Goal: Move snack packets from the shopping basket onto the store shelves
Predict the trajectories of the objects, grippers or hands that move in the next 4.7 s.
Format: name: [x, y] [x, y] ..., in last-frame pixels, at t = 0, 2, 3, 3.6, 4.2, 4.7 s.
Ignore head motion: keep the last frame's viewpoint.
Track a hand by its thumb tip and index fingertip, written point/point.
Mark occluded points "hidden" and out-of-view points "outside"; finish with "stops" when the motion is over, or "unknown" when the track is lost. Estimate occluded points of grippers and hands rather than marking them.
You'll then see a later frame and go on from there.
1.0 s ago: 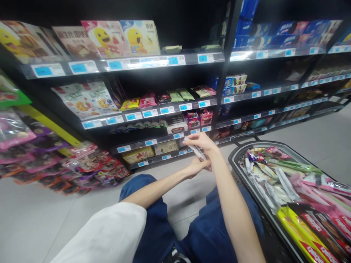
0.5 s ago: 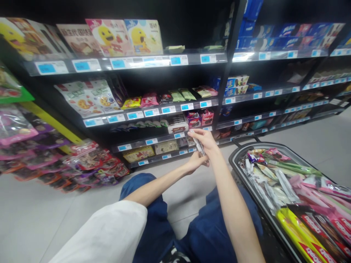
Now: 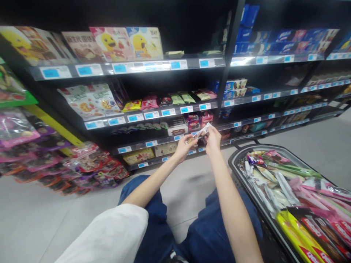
white and brown snack bar packet: [201, 133] hidden [180, 127] stops
right hand: [208, 126]/[206, 124] [204, 138]/[205, 136] [206, 143]/[205, 141] [204, 143]/[203, 142] [201, 144]/[200, 143] [201, 144]/[200, 144]

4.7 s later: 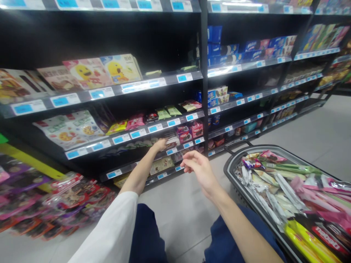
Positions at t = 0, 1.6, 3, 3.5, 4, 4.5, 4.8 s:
white and brown snack bar packet: hidden hidden [298, 195] [204, 150] [164, 156] [170, 143] [171, 143]
left hand: [167, 147]/[169, 142] [167, 148]/[168, 143] [280, 208]/[286, 216] [195, 143]/[193, 140] unknown
right hand: [184, 160]/[184, 159] [179, 168]/[179, 167] [189, 173]/[188, 172] [189, 174]/[187, 169] [164, 155]/[164, 158] [166, 145]/[171, 143] [171, 140]/[174, 142]

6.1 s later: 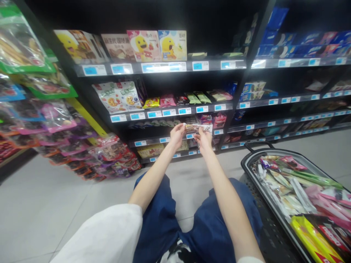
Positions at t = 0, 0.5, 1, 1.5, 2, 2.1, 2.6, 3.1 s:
white and brown snack bar packet: [198, 129] [197, 126] [186, 127] [186, 126] [186, 127] [186, 127] [194, 125] [199, 126]
left hand: [186, 125]/[183, 125] [195, 132]/[193, 124] [191, 131]/[188, 121] [191, 131]/[189, 121] [191, 131]/[190, 122] [191, 130]/[190, 123] [194, 132]/[195, 124] [196, 135]/[198, 128]
right hand: [199, 127]/[199, 129] [196, 127]/[198, 128] [190, 134]/[186, 128] [190, 136]/[185, 128] [190, 136]/[186, 129] [190, 136]/[186, 129] [192, 128]/[194, 128] [197, 127]/[199, 129]

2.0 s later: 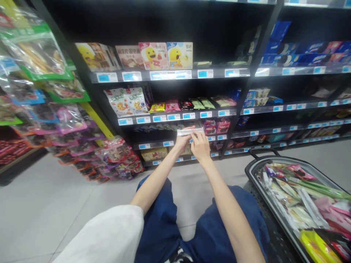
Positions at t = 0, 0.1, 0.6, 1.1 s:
white and brown snack bar packet: [190, 131] [190, 132] [197, 130] [202, 131]
left hand: [195, 135]/[194, 127] [195, 135]/[194, 127] [197, 137]/[199, 129] [200, 139]/[201, 133]
right hand: [194, 141]/[190, 133] [193, 141]/[190, 133] [196, 133]/[197, 133] [201, 132]/[203, 133]

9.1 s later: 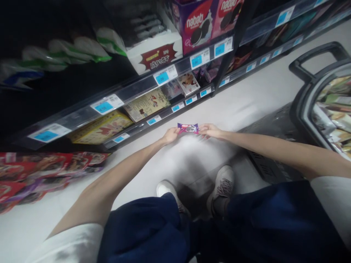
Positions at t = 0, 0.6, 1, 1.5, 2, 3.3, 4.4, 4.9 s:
small purple cookie packet: [188, 129] [187, 125] [188, 116] [188, 122] [195, 124] [189, 130] [201, 141] [203, 144]
left hand: [180, 128]/[180, 134] [179, 125]/[178, 131] [178, 117]/[177, 124] [179, 124]/[177, 130] [183, 130]/[183, 124] [190, 135]/[185, 125] [209, 145]/[204, 140] [211, 150]/[206, 140]
right hand: [198, 134]/[198, 129] [198, 131]/[198, 124] [200, 122]/[198, 113] [198, 126]/[196, 122] [196, 121]/[198, 123] [196, 129]/[197, 129] [190, 133]/[193, 134] [195, 141]/[194, 139]

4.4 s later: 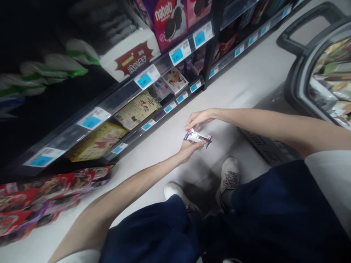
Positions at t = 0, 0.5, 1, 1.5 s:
left hand: [206, 141]/[201, 136] [209, 145]/[203, 136] stops
right hand: [184, 132]/[188, 132] [191, 139]/[190, 137] stops

